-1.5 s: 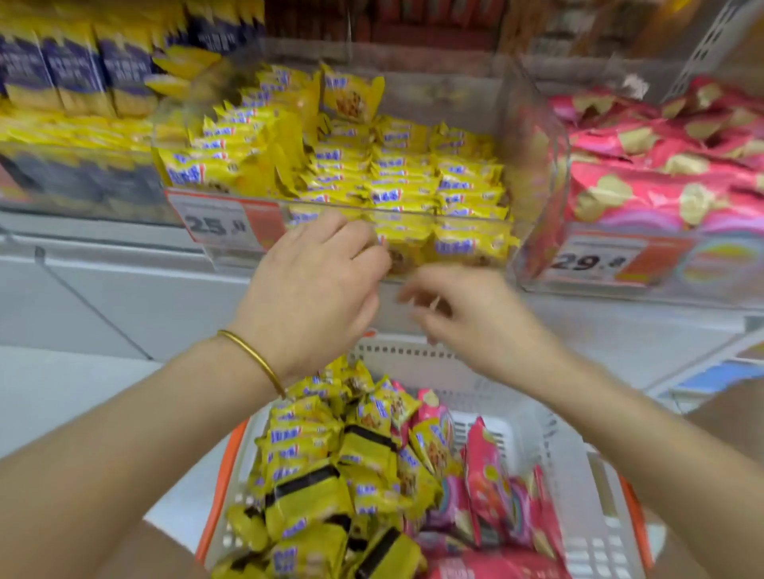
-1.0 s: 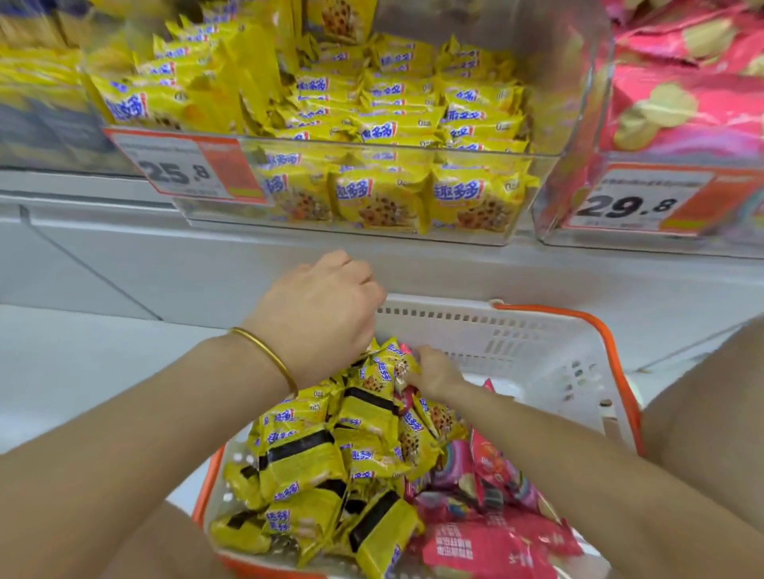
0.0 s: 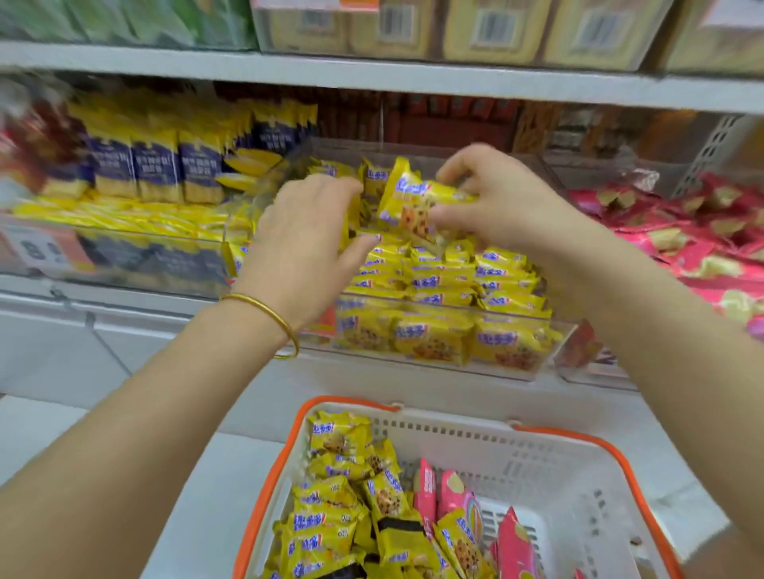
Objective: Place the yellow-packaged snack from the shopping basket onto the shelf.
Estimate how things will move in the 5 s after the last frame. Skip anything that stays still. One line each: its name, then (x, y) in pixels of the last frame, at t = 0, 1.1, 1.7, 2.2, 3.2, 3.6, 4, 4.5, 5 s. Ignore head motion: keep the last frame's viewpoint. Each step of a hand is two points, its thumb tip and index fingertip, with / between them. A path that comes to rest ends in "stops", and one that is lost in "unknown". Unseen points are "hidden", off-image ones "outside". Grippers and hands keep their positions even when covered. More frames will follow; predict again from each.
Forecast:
yellow cookie packet: (418, 205) (388, 191) (388, 191) (388, 191) hidden hidden hidden hidden hidden
yellow cookie packet: (461, 544) (461, 544) (456, 551) (470, 445) (381, 195) (387, 197) stops
yellow cookie packet: (403, 542) (403, 542) (403, 542) (403, 542) (403, 542) (403, 542) (403, 542) (409, 505) (435, 390)
left hand: (377, 231)/(358, 187) (411, 325)/(401, 318) (441, 434)/(437, 420) (465, 431)/(447, 401) (390, 293)/(378, 303) (391, 280)/(378, 277) (411, 407)/(391, 400) (404, 434)/(405, 419) (436, 340)/(430, 332)
right hand: (425, 211)/(434, 181) (447, 259)/(424, 243) (474, 558)/(448, 514) (466, 482)/(449, 385) (387, 205)/(389, 179) (414, 198)/(399, 176) (418, 516)/(413, 486) (406, 498)/(403, 491) (423, 378)/(425, 371)

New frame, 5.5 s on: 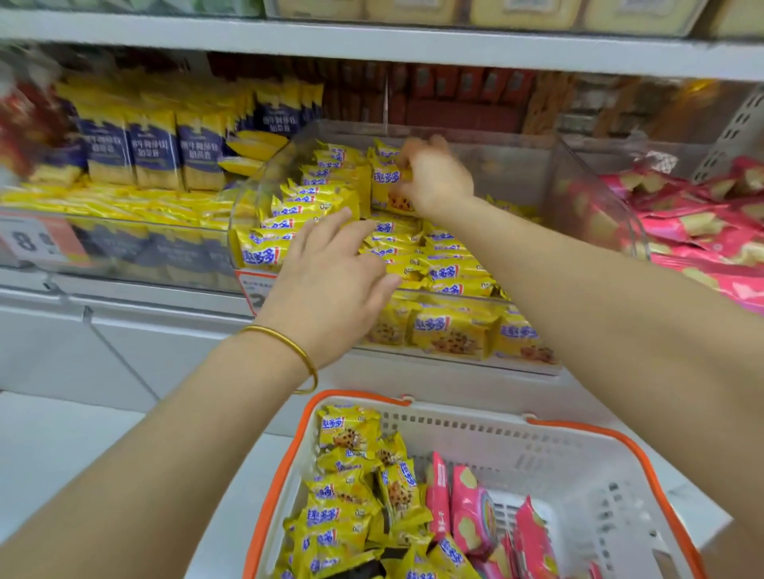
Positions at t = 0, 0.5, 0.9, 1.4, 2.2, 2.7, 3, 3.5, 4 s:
yellow cookie packet: (394, 183) (394, 186) (408, 202) (408, 202) hidden hidden hidden hidden hidden
yellow cookie packet: outside outside outside (427, 530) (391, 193) (385, 196) (394, 201) stops
left hand: (400, 276)/(374, 289) (399, 274)/(377, 288) (419, 398)/(406, 388) (446, 475)/(433, 441) (390, 291)/(390, 294) (393, 284)/(400, 278) (392, 299)/(394, 271) (362, 429)/(359, 403) (392, 418)/(387, 373)
right hand: (393, 182)/(404, 158) (408, 184)/(400, 146) (438, 464)/(431, 458) (440, 553)/(465, 518) (395, 187)/(396, 159) (392, 212)/(384, 171) (427, 208)/(416, 168) (358, 480)/(363, 456) (420, 430)/(424, 430)

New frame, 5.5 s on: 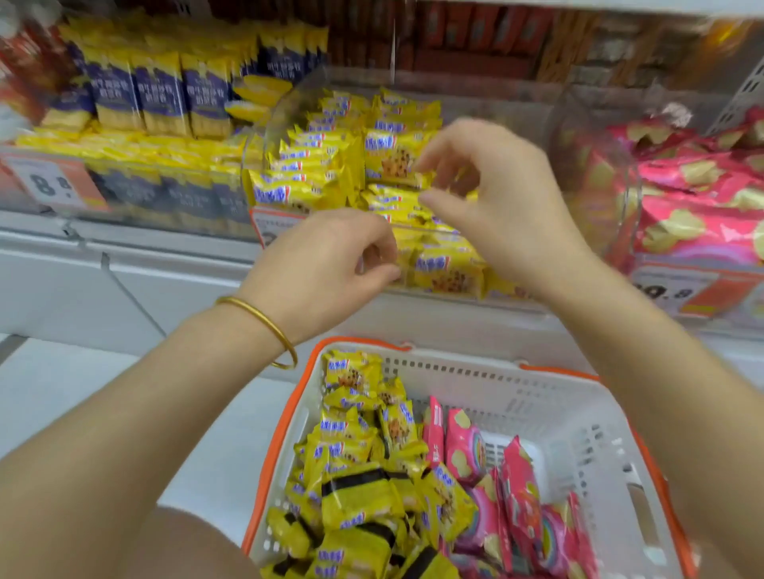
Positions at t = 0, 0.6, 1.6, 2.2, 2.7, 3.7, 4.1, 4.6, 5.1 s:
yellow cookie packet: (358, 495) (358, 495) (444, 155) (388, 167) (399, 174) hidden hidden hidden hidden
yellow cookie packet: hidden hidden (403, 464) (403, 464) (403, 464) (455, 165) (383, 182) (392, 183) (392, 183)
left hand: (403, 259)/(395, 259) (385, 336)/(382, 327) (411, 205)/(393, 141) (393, 247)/(376, 218) (391, 379)/(388, 343) (398, 193)/(391, 171) (385, 238)/(355, 230) (395, 310)/(387, 293) (403, 391)/(397, 371)
right hand: (425, 192)/(417, 169) (354, 435)/(362, 429) (433, 167)/(446, 127) (392, 172)/(399, 131) (406, 427)/(404, 415) (441, 192)/(467, 142) (381, 184)/(376, 146) (435, 261)/(422, 245) (390, 510)/(392, 473)

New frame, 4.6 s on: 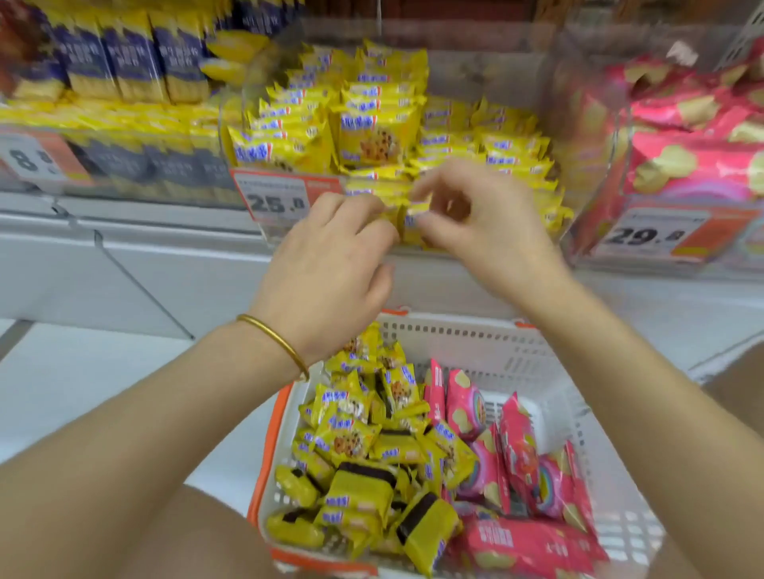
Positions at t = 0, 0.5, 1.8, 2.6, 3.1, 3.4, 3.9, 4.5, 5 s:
yellow cookie packet: (398, 449) (392, 452) (361, 145) (374, 147) (374, 147) (374, 147) hidden hidden hidden
yellow cookie packet: hidden hidden hidden hidden (398, 403) (410, 350) (407, 119) (373, 156) (377, 136)
left hand: (382, 264)/(375, 249) (397, 348)/(392, 331) (348, 187)/(323, 183) (371, 354)/(368, 331) (386, 422)/(403, 372) (392, 361)/(389, 336) (346, 163)/(337, 129) (336, 207)/(347, 171) (407, 343)/(419, 314)
right hand: (420, 214)/(407, 197) (392, 464)/(393, 431) (364, 140)/(361, 106) (366, 447)/(383, 444) (397, 401)/(391, 411) (429, 324)/(407, 341) (405, 122)/(412, 74) (395, 149)/(390, 110) (416, 445)/(417, 427)

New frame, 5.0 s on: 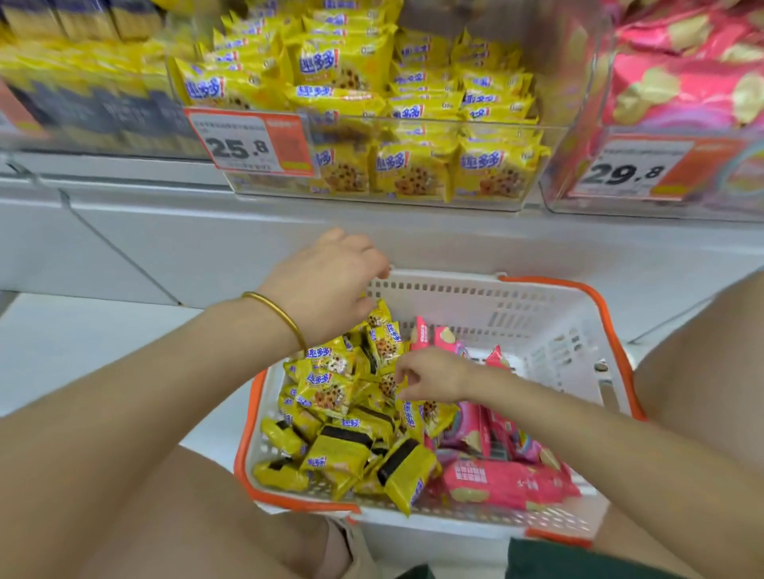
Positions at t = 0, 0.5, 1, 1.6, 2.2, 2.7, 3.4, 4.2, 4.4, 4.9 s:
yellow cookie packet: (411, 414) (416, 354) (418, 99) (343, 94) (333, 103) stops
yellow cookie packet: (437, 414) (437, 414) (437, 414) (437, 414) (437, 414) (437, 414) (450, 306) (423, 6) (410, 7) (423, 13)
left hand: (381, 289)/(393, 261) (401, 304)/(401, 267) (365, 89)/(358, 86) (287, 72)/outside (292, 89)/(309, 60) (399, 289)/(412, 278) (441, 270)/(434, 260) (383, 71)/(377, 61) (382, 69)/(377, 60) (391, 67)/(383, 57)
right hand: (397, 392)/(399, 377) (413, 347)/(398, 327) (438, 120)/(459, 80) (349, 94)/(341, 59) (366, 98)/(379, 31) (424, 372)/(430, 363) (445, 306)/(440, 291) outside outside outside

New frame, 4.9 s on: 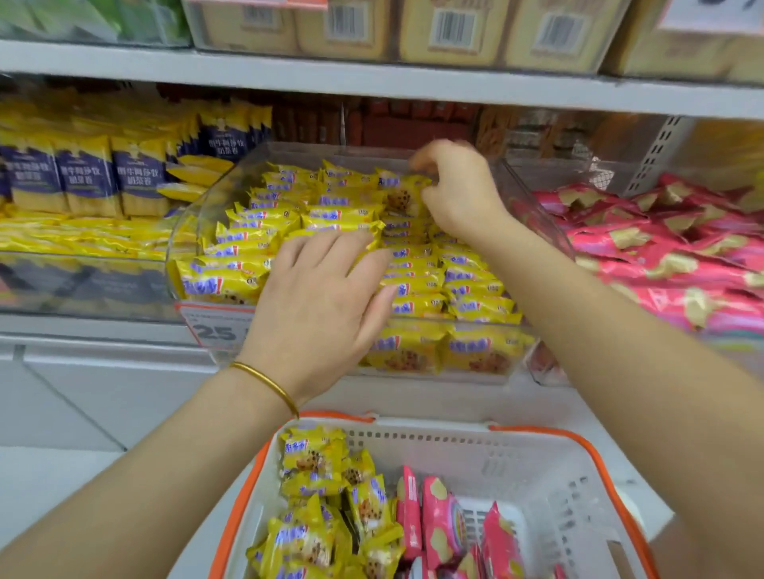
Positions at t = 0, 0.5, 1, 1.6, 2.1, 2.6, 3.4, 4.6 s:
yellow cookie packet: outside outside outside (434, 564) (454, 217) (394, 198) (414, 213) (414, 213)
yellow cookie packet: outside outside outside outside outside outside outside (472, 303)
left hand: (388, 281)/(378, 261) (430, 501)/(409, 493) (438, 500)/(431, 478) (438, 505)/(429, 495) (394, 236)/(382, 215) (391, 290)/(382, 264) (369, 405)/(357, 393) (393, 284)/(385, 268)
right hand: (439, 182)/(415, 157) outside outside (433, 500)/(403, 567) (440, 231)/(467, 194) (410, 190)/(405, 174) (436, 337)/(426, 323) (446, 289)/(469, 274)

